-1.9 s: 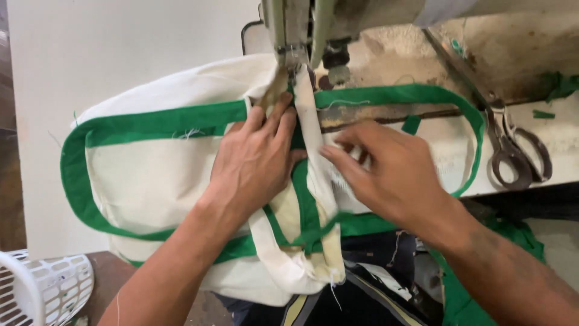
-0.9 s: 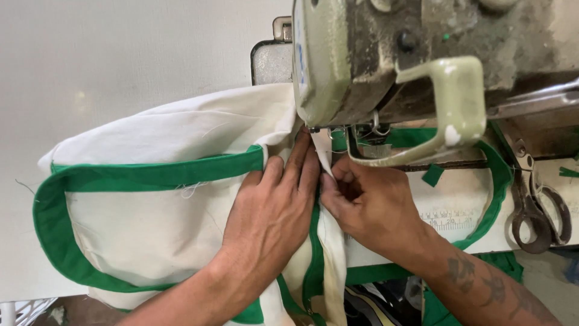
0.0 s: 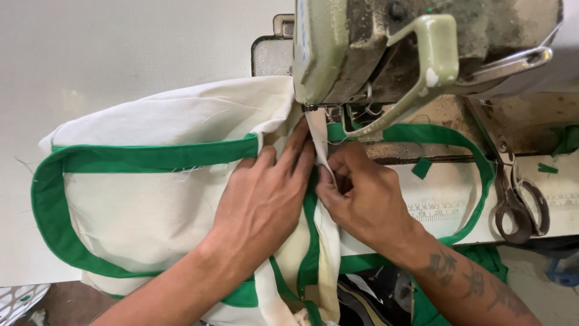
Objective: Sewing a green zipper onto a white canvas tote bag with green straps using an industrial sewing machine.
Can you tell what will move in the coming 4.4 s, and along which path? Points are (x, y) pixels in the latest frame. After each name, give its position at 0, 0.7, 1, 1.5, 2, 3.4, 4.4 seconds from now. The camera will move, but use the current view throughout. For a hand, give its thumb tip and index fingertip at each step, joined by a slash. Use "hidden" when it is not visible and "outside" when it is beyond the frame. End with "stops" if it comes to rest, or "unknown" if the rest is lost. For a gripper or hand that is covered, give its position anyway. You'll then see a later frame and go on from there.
left hand: (293, 180)/(309, 139) (293, 184)/(304, 135) (296, 182)/(303, 139) (314, 188)/(306, 131) (286, 173)/(293, 155) (311, 195)/(308, 132) (309, 181)/(308, 126)
right hand: (325, 173)/(336, 168) (323, 184)/(329, 163) (320, 191)/(323, 168) (317, 181)/(315, 138) (318, 185)/(316, 134) (335, 265)/(348, 276) (315, 182)/(313, 124)

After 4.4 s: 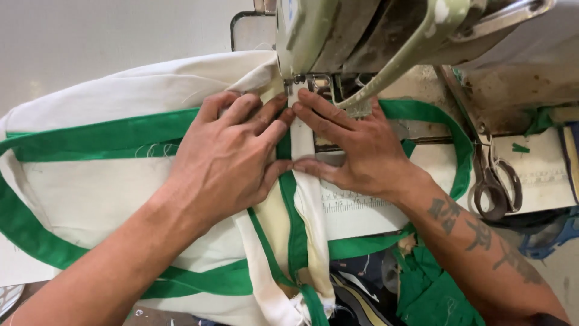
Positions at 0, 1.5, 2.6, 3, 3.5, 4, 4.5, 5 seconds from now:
white canvas tote bag with green straps and zipper: (181, 177) (194, 196) (200, 185) (181, 174) (197, 182) (193, 179) (195, 191) (199, 191)
left hand: (292, 167)/(289, 109) outside (134, 221)/outside (77, 169)/outside (285, 124)/(290, 121) (200, 150)/(204, 139) (271, 158)/(277, 146) (295, 193)/(293, 155)
right hand: (298, 168)/(294, 107) (318, 264)/(348, 288) (329, 257)/(352, 278) (307, 272)/(290, 273) (318, 274)/(337, 286) (317, 268)/(339, 277) (319, 274)/(339, 281) (322, 275)/(353, 282)

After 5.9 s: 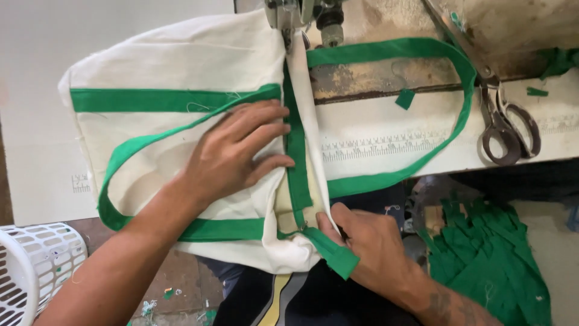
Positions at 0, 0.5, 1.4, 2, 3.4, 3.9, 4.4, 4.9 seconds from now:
white canvas tote bag with green straps and zipper: (201, 140) (200, 136) (196, 135) (194, 134) (192, 117) (184, 106) (196, 113) (200, 136)
left hand: (297, 163)/(292, 136) (290, 163)/(296, 148) (298, 132)/(297, 102) (293, 142)/(293, 93) (283, 120)/(291, 76) (280, 105)/(289, 65) (282, 214)/(284, 197) (311, 300)/(299, 263)
right hand: (322, 222)/(346, 238) (320, 223)/(322, 228) (326, 228)/(327, 227) (299, 149)/(293, 85) (302, 134)/(289, 71) (424, 75)/(445, 40) (348, 178)/(344, 193) (336, 183)/(340, 200)

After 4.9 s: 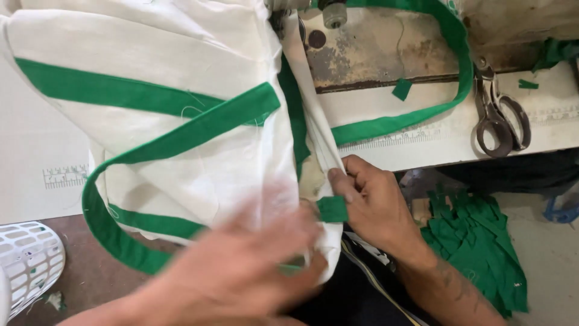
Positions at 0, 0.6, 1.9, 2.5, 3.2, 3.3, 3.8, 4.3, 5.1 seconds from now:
white canvas tote bag with green straps and zipper: (185, 122) (161, 107) (179, 117) (175, 122) (176, 108) (177, 109) (174, 106) (176, 111) (172, 116)
left hand: (308, 293)/(294, 255) (98, 119)/outside (278, 186)/(298, 150) (275, 192)/(294, 160) (273, 185)/(287, 156) (271, 184)/(284, 155) (285, 183)/(307, 143) (280, 123)/(280, 77) (296, 156)/(273, 90)
right hand: (330, 173)/(335, 190) (301, 189)/(317, 202) (303, 194)/(317, 193) (308, 195)/(318, 206) (306, 195)/(303, 196) (304, 195)/(300, 199) (300, 140)/(295, 84) (295, 155)/(287, 93) (299, 157)/(289, 94)

